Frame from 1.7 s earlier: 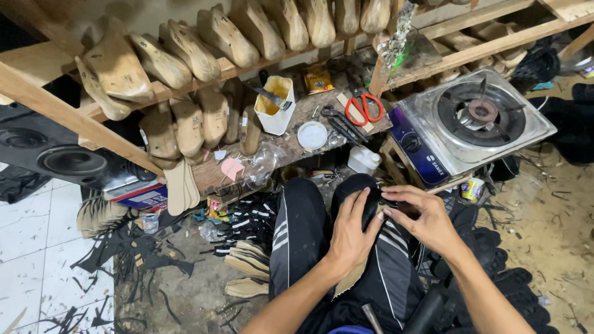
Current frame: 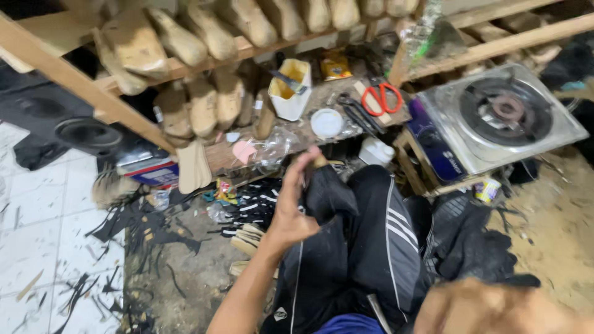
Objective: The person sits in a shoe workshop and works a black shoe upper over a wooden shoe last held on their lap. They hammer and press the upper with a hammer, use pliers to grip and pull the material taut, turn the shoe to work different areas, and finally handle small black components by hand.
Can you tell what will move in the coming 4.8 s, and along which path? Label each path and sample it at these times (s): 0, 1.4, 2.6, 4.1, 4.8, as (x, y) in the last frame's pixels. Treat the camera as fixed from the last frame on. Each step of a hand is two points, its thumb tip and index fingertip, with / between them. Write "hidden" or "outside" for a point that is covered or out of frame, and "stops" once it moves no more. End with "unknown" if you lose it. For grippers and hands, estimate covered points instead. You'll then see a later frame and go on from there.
black shoe upper on wooden last: (329, 197) (339, 235) (347, 220) (355, 239) (357, 239)
dark metal pincer pliers: (358, 114) (354, 112) (413, 221) (400, 223) (389, 207)
left hand: (340, 212)/(307, 154) (344, 208)/(333, 181) (374, 205)/(375, 164) (367, 166)/(368, 188) (365, 166)/(364, 186)

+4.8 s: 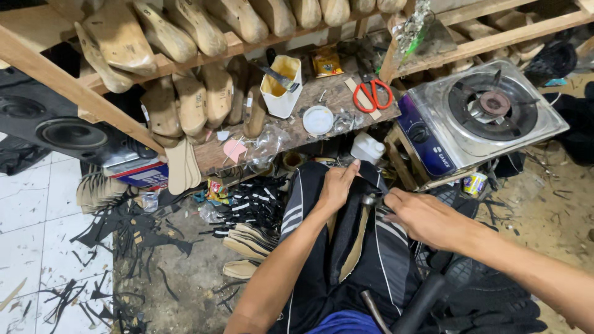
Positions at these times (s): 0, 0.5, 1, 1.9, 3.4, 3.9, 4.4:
right hand: (389, 219)/(391, 206) (397, 209)/(397, 196) (409, 221)/(403, 215) (407, 210)/(402, 202) (405, 209)/(395, 200) (399, 219)/(390, 212) (398, 220)/(401, 208)

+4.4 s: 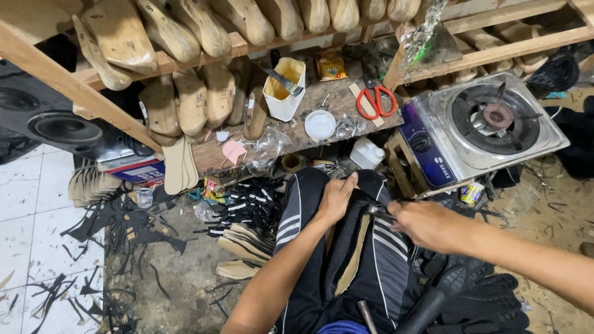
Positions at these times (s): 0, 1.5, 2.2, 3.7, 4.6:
black shoe upper on wooden last: (347, 246) (347, 243) (347, 235) stops
dark metal pincer pliers: (383, 213) (374, 240) (345, 308) stops
cobbler's hammer with curved head and black handle: (420, 313) (420, 313) (434, 312) (400, 231) (382, 204)
left hand: (355, 175)/(354, 194) (352, 171)/(360, 192) (346, 157)/(353, 178) stops
right hand: (397, 229)/(400, 217) (376, 261)/(374, 250) (452, 322)/(435, 302) (373, 229)/(378, 218) (370, 215)/(374, 203)

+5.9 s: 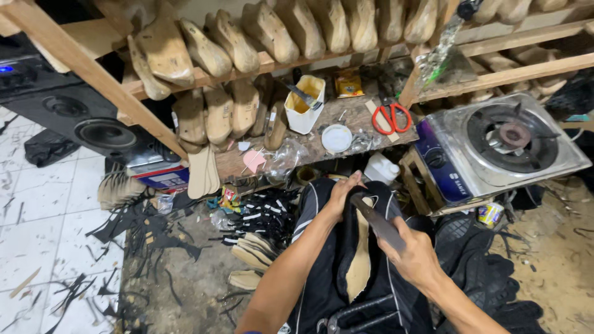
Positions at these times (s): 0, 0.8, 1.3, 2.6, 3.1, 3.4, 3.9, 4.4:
black shoe upper on wooden last: (356, 246) (357, 247) (356, 247) (358, 199) (354, 206) (347, 212) (345, 213) (347, 234)
cobbler's hammer with curved head and black handle: (384, 228) (419, 232) (398, 216) (462, 225) (436, 220) (418, 219) (420, 217) (527, 275)
left hand: (359, 172)/(365, 191) (359, 170)/(362, 187) (358, 171)/(363, 186) (376, 221)/(389, 178) (369, 222)/(386, 183) (369, 222)/(386, 183) (370, 220)/(386, 180) (375, 226)/(385, 190)
right hand: (380, 240)/(389, 230) (387, 228)/(392, 222) (390, 224)/(394, 216) (449, 229)/(443, 242) (420, 223)/(418, 231) (411, 227)/(417, 218) (404, 230)/(411, 216) (453, 241)/(452, 239)

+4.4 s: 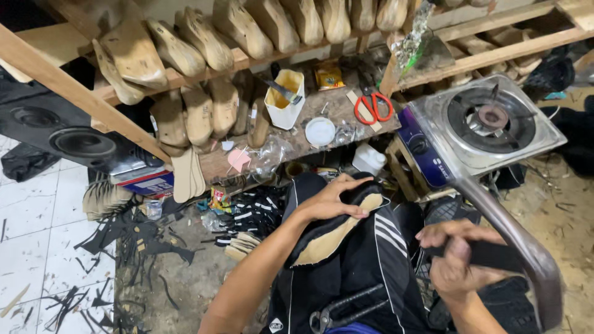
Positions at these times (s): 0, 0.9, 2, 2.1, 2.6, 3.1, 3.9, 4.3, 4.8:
black shoe upper on wooden last: (336, 225) (330, 216) (333, 206) (339, 215) (319, 195) (345, 171) (345, 182) (348, 178) (355, 178)
dark metal pincer pliers: (347, 309) (347, 309) (347, 309) (347, 309) (341, 307) (336, 282) (383, 235) (391, 218) (391, 215)
cobbler's hammer with curved head and black handle: (506, 252) (374, 302) (427, 302) stops
left hand: (363, 215)/(371, 179) (348, 193)/(337, 148) (346, 225)/(311, 157) (351, 231)/(315, 165) (339, 207)/(314, 163) (362, 180)/(330, 135) (328, 139)/(342, 159) (323, 128)/(345, 156) (350, 172)/(358, 154)
right hand: (434, 225)/(434, 223) (404, 291)/(410, 283) (350, 240)/(374, 199) (348, 241)/(363, 202) (345, 287)/(345, 277) (337, 293)/(339, 282) (377, 237)/(359, 226) (379, 224)/(383, 227) (380, 213)/(380, 225)

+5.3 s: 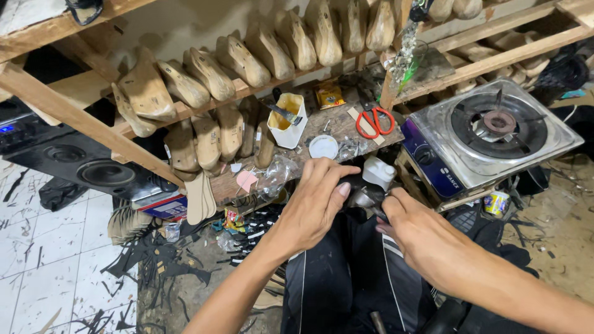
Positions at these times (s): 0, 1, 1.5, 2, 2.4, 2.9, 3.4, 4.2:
black shoe upper on wooden last: (351, 193) (355, 198) (355, 202) (352, 203) (343, 209) (348, 212) (365, 214) (359, 211)
dark metal pincer pliers: (379, 206) (365, 216) (360, 221) (363, 226) (356, 230) outside stops
cobbler's hammer with curved head and black handle: (442, 319) (442, 319) (442, 319) (442, 319) (442, 319) (428, 326) (453, 304) (384, 221)
left hand: (347, 189)/(356, 169) (347, 200)/(347, 177) (343, 203)/(343, 182) (340, 207)/(342, 187) (330, 206)/(331, 190) (311, 211)/(309, 195) (345, 226)/(323, 197) (343, 226)/(320, 201)
right hand: (389, 232)/(389, 215) (374, 235)/(374, 217) (373, 239)/(373, 223) (360, 245)/(368, 237) (351, 247)/(355, 246) (416, 321)/(412, 307) (462, 313)/(443, 291) (353, 222)/(354, 214)

